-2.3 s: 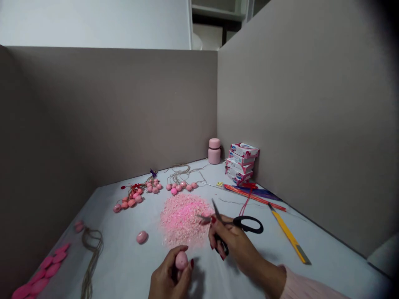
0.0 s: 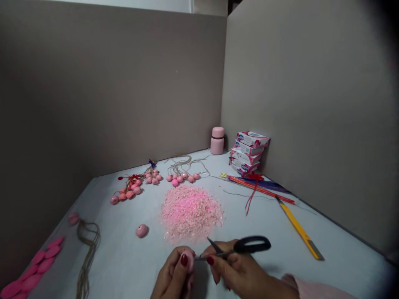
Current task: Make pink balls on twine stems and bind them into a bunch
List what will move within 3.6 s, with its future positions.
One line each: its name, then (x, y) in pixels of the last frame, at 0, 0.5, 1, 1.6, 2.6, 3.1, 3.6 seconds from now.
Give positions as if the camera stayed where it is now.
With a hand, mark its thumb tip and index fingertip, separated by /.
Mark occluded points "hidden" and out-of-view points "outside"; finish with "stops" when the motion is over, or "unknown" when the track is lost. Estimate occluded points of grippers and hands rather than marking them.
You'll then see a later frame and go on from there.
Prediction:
black-handled scissors: (232, 251) (225, 244) (235, 264) (234, 263) (227, 247) (228, 250) (238, 286)
right hand: (205, 255)/(204, 273) (207, 239)/(206, 268) (208, 259)/(202, 276) (210, 259)/(203, 273) (203, 250)/(201, 268) (203, 252)/(201, 271) (204, 274)/(203, 285)

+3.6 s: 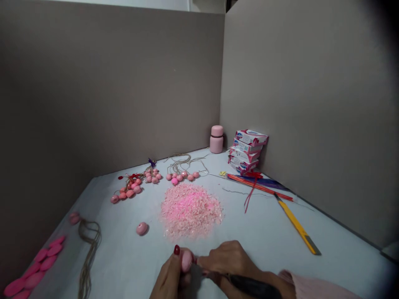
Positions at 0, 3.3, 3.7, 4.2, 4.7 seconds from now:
black-handled scissors: (236, 280) (223, 244) (233, 252) (232, 259) (231, 264)
right hand: (202, 269)/(202, 280) (202, 247)/(204, 266) (208, 250)/(208, 269) (207, 256)/(203, 274) (204, 261)/(194, 273)

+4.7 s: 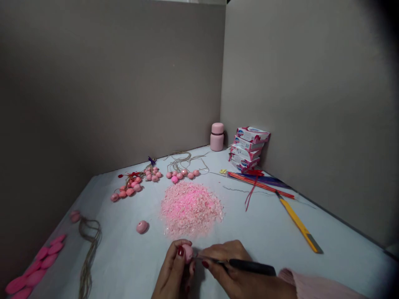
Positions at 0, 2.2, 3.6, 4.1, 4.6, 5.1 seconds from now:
black-handled scissors: (232, 263) (231, 266) (226, 242) (226, 236) (225, 233) (225, 238)
pink ball: (186, 253) (188, 262) (189, 251) (189, 250) (190, 247) (188, 251)
left hand: (186, 244)/(191, 246) (187, 245)/(191, 274) (186, 247)/(190, 240) (189, 252)/(184, 236) (190, 252)/(188, 239) (190, 253)/(190, 244)
right hand: (204, 260)/(194, 272) (203, 263)/(200, 278) (204, 243)/(210, 267) (205, 239)/(209, 262) (203, 236)/(209, 262) (205, 240)/(211, 269)

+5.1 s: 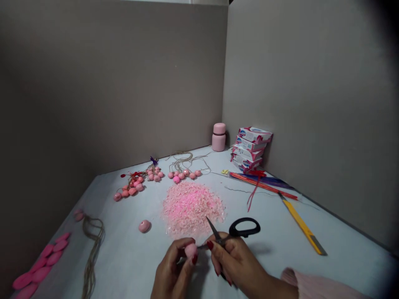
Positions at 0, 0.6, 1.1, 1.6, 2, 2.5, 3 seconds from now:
black-handled scissors: (228, 238) (227, 247) (218, 251) (223, 234) (224, 234) (229, 228) (232, 243)
pink ball: (191, 250) (190, 255) (181, 245) (184, 263) (186, 261) (183, 259) (189, 251)
left hand: (193, 252)/(192, 243) (190, 246)/(196, 248) (179, 237)/(185, 234) (194, 250)/(193, 267) (195, 251)/(195, 264) (182, 239)/(194, 246) (197, 253)/(197, 242)
right hand: (207, 240)/(214, 269) (205, 250)/(205, 268) (211, 250)/(216, 264) (206, 238)/(216, 261) (206, 240)/(216, 261) (209, 228)/(219, 253) (209, 246)/(207, 262)

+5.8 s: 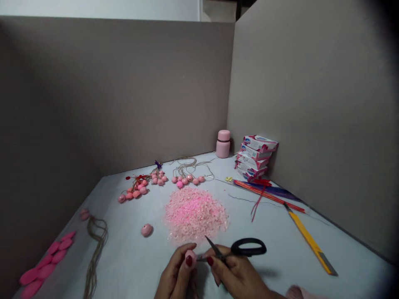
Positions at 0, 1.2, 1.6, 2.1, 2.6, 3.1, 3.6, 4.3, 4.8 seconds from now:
black-handled scissors: (230, 253) (228, 251) (226, 252) (225, 246) (228, 247) (232, 266) (229, 244) (231, 255) (225, 244)
left hand: (191, 251)/(198, 254) (193, 255)/(195, 250) (192, 254)/(197, 254) (187, 250)/(192, 245) (188, 252)/(196, 253) (189, 250)/(196, 261) (188, 250)/(189, 248) (192, 250)/(194, 250) (194, 254)/(194, 254)
right hand: (208, 256)/(205, 273) (207, 254)/(215, 278) (206, 255)/(214, 283) (208, 242)/(219, 277) (207, 249)/(217, 279) (209, 265)/(203, 280) (210, 245)/(218, 273) (208, 255)/(207, 273) (207, 246)/(215, 277)

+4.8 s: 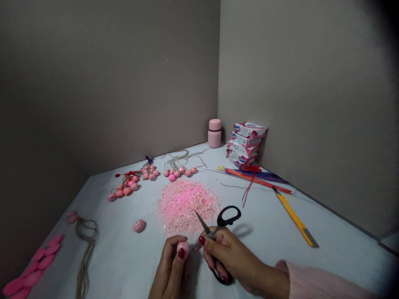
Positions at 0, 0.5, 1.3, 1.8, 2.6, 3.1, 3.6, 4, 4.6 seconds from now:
black-handled scissors: (216, 232) (227, 230) (230, 237) (227, 240) (230, 241) (222, 227) (228, 233) (227, 241) (219, 237)
left hand: (186, 245)/(187, 244) (180, 243)/(180, 236) (188, 248)/(188, 234) (187, 246)/(186, 233) (184, 245)/(185, 235) (187, 255)/(191, 239) (183, 250)/(185, 239) (187, 251)/(187, 239) (189, 246)/(192, 255)
right hand: (198, 235)/(207, 263) (205, 230)/(215, 254) (205, 241)/(213, 261) (204, 244)/(205, 261) (206, 237)/(207, 255) (204, 225)/(204, 245) (206, 234)/(212, 255) (204, 244)/(212, 264) (199, 245)/(213, 269)

